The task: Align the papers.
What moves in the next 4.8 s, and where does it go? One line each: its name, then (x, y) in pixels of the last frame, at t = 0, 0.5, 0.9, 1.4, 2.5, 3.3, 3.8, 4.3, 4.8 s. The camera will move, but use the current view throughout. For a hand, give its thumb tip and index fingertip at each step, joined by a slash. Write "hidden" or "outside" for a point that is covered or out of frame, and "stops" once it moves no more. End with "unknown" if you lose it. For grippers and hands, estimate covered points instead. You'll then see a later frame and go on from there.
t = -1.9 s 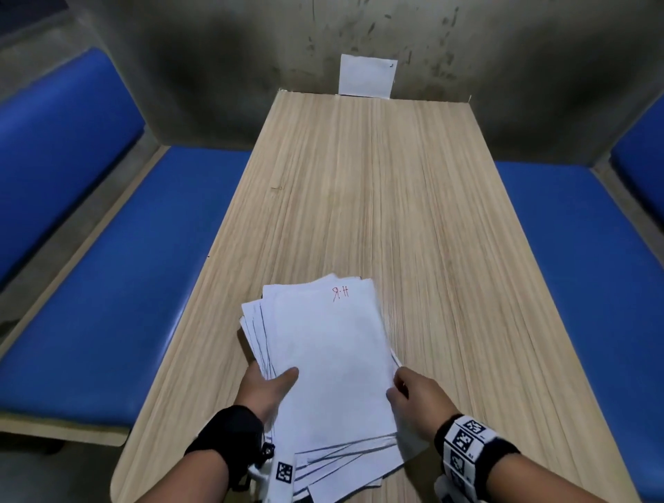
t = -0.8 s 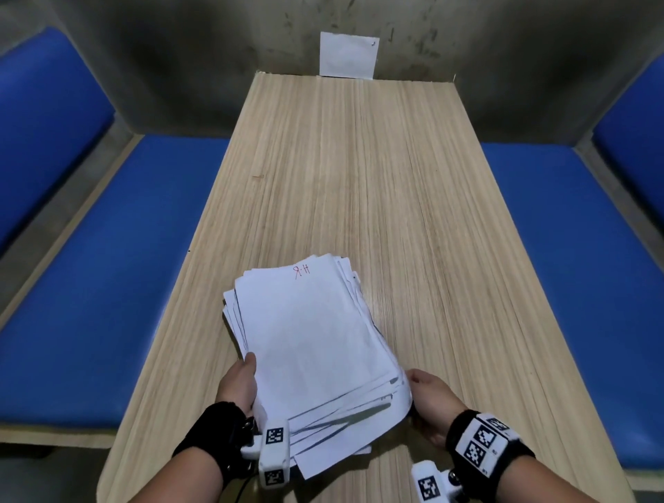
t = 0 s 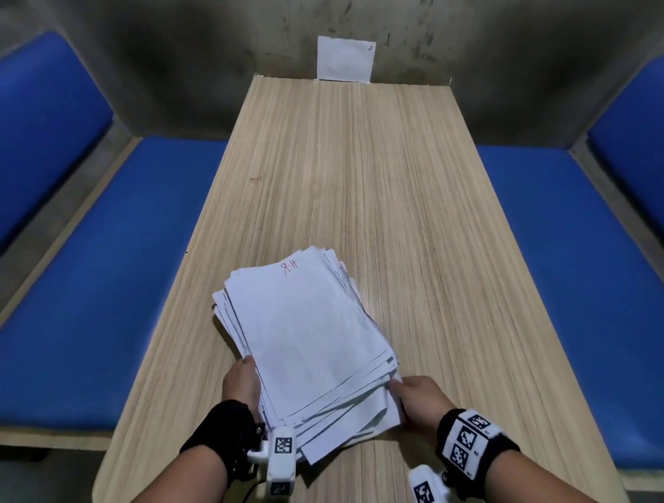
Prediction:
stack of white papers: (308, 340) (303, 347) (305, 351) (310, 354) (344, 347) (382, 187) (389, 202) (363, 247) (370, 282)
left hand: (251, 371)/(252, 369) (249, 370)/(257, 377) (259, 383)/(274, 387) (277, 366)/(291, 374) (314, 381)/(318, 361) (320, 252)/(311, 239) (312, 228)/(311, 210) (312, 265)/(311, 272) (326, 307)/(326, 303)
right hand: (387, 383)/(386, 403) (402, 378)/(402, 400) (401, 402)/(404, 417) (390, 423)/(394, 437) (386, 351)/(382, 348) (436, 247)/(436, 235) (462, 237)/(466, 222) (417, 272)/(412, 270) (413, 309)/(414, 306)

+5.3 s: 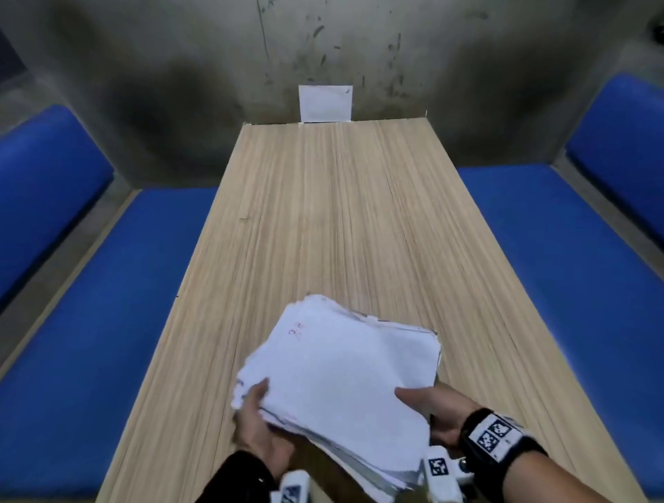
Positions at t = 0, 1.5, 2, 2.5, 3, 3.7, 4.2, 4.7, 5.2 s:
stack of white papers: (344, 386) (343, 278) (338, 307) (335, 326) (331, 333) (344, 319) (345, 286) (327, 257) (349, 263)
left hand: (278, 378)/(302, 375) (268, 326)/(264, 316) (261, 335)/(261, 332) (264, 348)/(266, 353) (270, 359)/(257, 347) (300, 327)/(298, 312) (300, 305)/(295, 288) (291, 280)/(290, 277) (314, 351)/(317, 338)
right hand: (396, 397)/(384, 389) (425, 304)/(422, 301) (411, 310)/(409, 301) (406, 333)/(402, 327) (401, 321)/(400, 325) (404, 303)/(392, 285) (414, 265)/(409, 251) (394, 269)/(382, 269) (399, 286)/(388, 294)

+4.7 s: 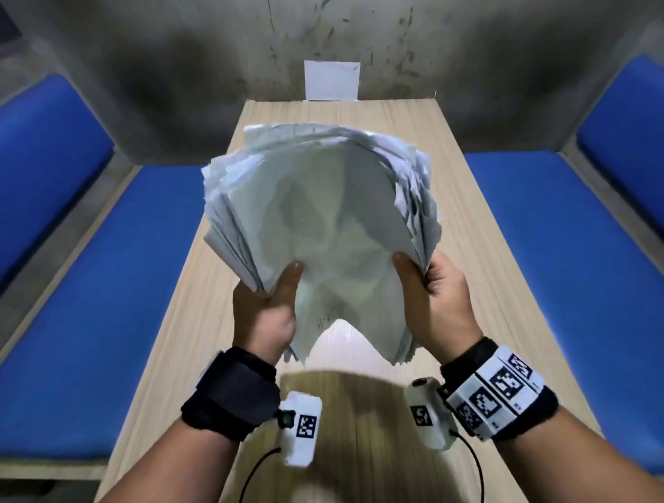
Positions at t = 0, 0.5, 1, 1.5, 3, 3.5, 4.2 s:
stack of white papers: (332, 241) (353, 247) (357, 217) (352, 232) (354, 283) (345, 312) (338, 314)
left hand: (296, 262)/(295, 259) (317, 331)/(319, 319) (292, 282)/(296, 272) (290, 267)/(290, 268) (292, 305)/(290, 292) (281, 323)/(280, 318) (272, 325)/(238, 301)
right hand: (398, 255)/(387, 254) (402, 271)/(391, 278) (392, 274)/(390, 270) (415, 266)/(420, 279) (420, 285)/(423, 282) (409, 326)/(409, 320) (408, 307)/(404, 306)

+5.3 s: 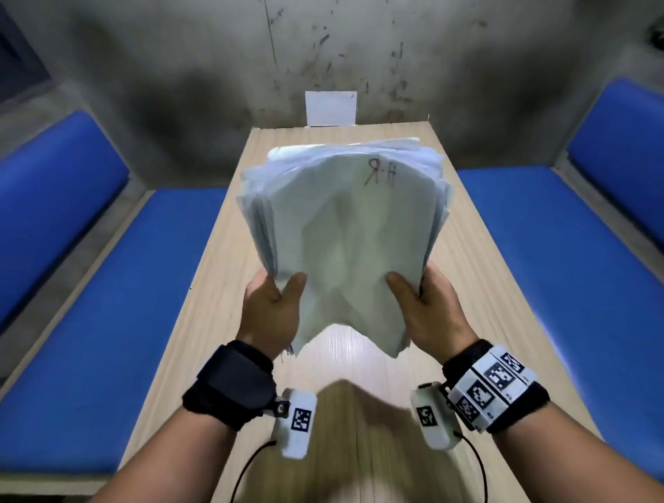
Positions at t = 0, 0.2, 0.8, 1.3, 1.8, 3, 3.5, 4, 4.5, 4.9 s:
stack of white papers: (348, 247) (339, 218) (334, 239) (337, 268) (329, 291) (339, 256) (340, 248) (338, 300) (338, 332) (342, 319)
left hand: (299, 272)/(303, 271) (294, 261)/(296, 254) (282, 280)/(282, 286) (285, 296)/(281, 304) (281, 295)/(233, 250) (278, 305)/(271, 298) (272, 285)/(270, 290) (274, 319)/(278, 316) (270, 338)/(273, 337) (277, 336)/(275, 338)
right hand: (390, 271)/(387, 267) (402, 252)/(395, 249) (398, 277)/(392, 266) (391, 285)/(384, 282) (387, 287)/(387, 287) (409, 295)/(410, 278) (419, 267)/(413, 261) (403, 307)/(401, 301) (396, 324)/(398, 325) (402, 321)/(406, 313)

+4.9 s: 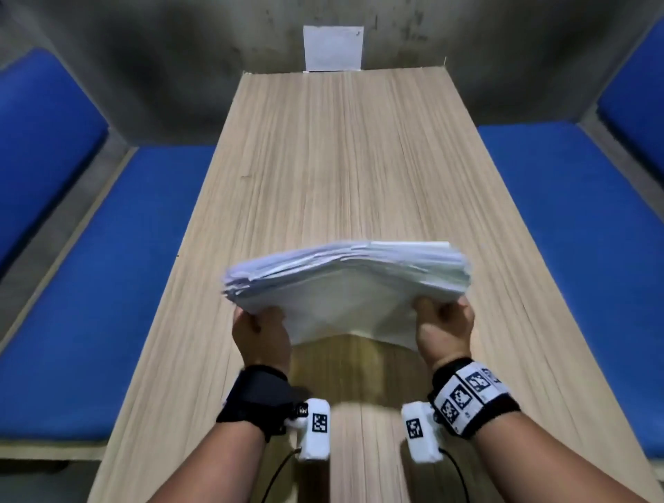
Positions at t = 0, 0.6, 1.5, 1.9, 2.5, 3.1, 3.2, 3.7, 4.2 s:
stack of white papers: (349, 294) (352, 278) (354, 275) (355, 277) (346, 314) (348, 326) stops
left hand: (274, 312)/(271, 314) (316, 278)/(305, 253) (298, 303)/(299, 288) (297, 310)/(299, 301) (296, 327)/(293, 340) (278, 342)/(270, 368) (277, 307)/(272, 326) (293, 279)/(296, 280) (297, 285)/(298, 292)
right hand: (418, 296)/(422, 287) (401, 223)/(417, 218) (401, 296)/(399, 280) (406, 301)/(394, 289) (400, 318)/(401, 328) (422, 332)/(432, 354) (418, 297)/(422, 315) (402, 269)/(399, 278) (405, 271)/(418, 289)

